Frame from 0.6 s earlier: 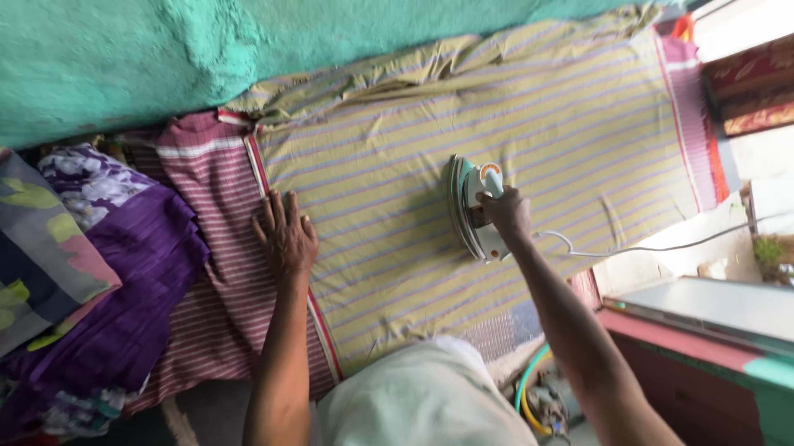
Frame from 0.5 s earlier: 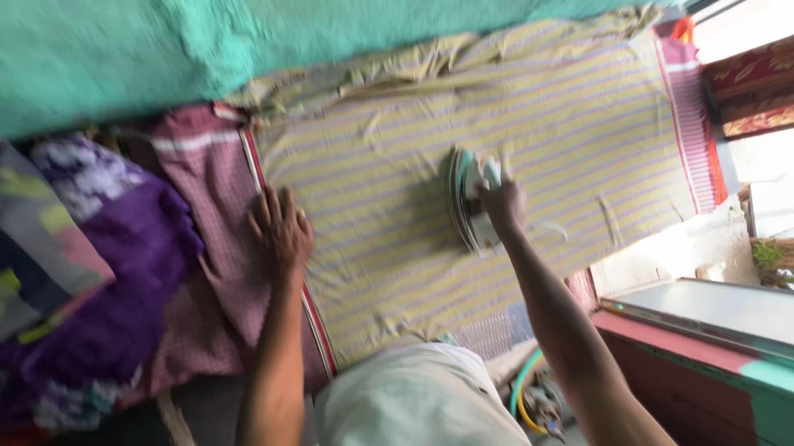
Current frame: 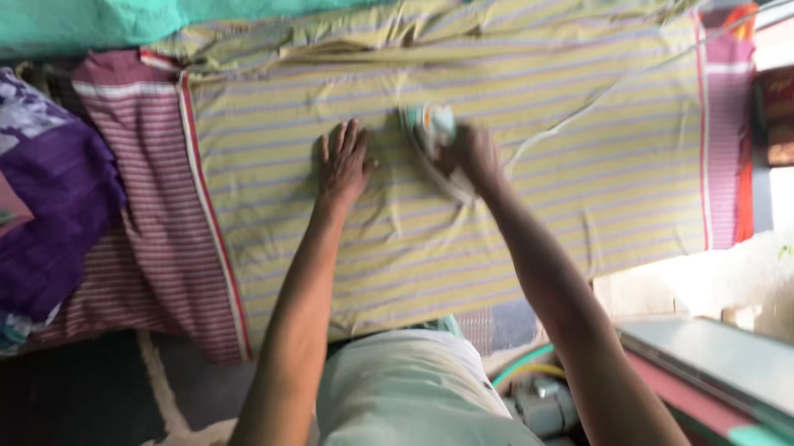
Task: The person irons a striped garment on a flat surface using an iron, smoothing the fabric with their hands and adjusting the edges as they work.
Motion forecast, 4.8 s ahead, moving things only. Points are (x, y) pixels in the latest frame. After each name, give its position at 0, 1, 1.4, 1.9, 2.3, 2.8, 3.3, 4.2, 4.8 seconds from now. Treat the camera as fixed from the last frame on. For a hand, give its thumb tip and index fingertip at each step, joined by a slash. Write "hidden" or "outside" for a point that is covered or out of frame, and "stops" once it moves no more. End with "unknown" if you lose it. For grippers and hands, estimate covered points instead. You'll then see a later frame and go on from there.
teal and white electric iron: (437, 149) (482, 155) (512, 161) (408, 124) (413, 203) (344, 142) (361, 210) (308, 191) (352, 293)
yellow striped cloth: (447, 180) (447, 180) (447, 180) (447, 180) (447, 180) (447, 180) (447, 180) (447, 180) (414, 179)
left hand: (371, 164)/(360, 133) (341, 102)/(333, 70) (376, 176)/(365, 146) (283, 268)/(254, 253) (269, 273)/(240, 257) (267, 267)/(238, 250) (265, 274)/(236, 259) (261, 278)/(235, 264) (268, 335)/(249, 336)
right hand: (442, 153)/(454, 146) (485, 164)/(497, 142) (514, 166)/(526, 152) (406, 120)/(413, 105) (421, 208)/(423, 186) (341, 136)/(350, 126) (367, 211)/(373, 195) (309, 190)/(315, 179) (358, 300)/(355, 293)

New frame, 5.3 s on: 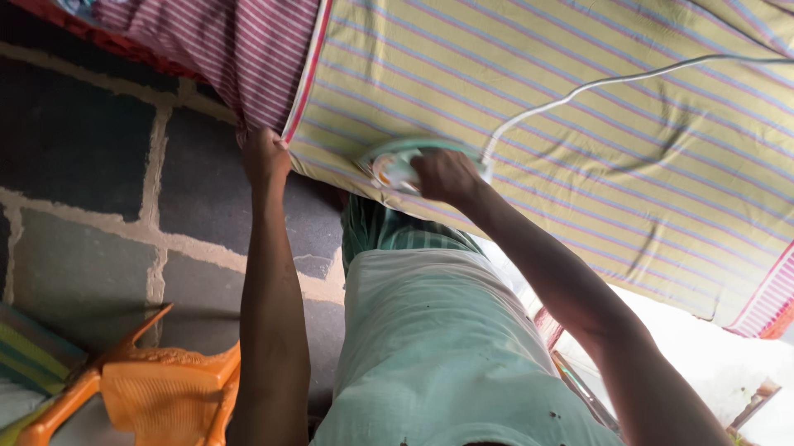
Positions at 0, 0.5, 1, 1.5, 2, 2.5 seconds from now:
teal and white electric iron: (419, 168) (430, 186) (375, 171) (440, 189) (403, 82) (403, 24)
yellow striped cloth: (558, 124) (568, 117) (561, 130) (588, 111) (600, 85) (612, 97)
left hand: (284, 143)/(278, 142) (302, 162)/(294, 161) (300, 179)/(296, 179) (282, 176)/(279, 177) (318, 26)/(313, 15) outside
right hand: (416, 175)/(417, 168) (434, 196)/(431, 184) (376, 180)/(375, 168) (437, 201)/(444, 186) (403, 74)/(425, 66) (401, 5)/(423, 4)

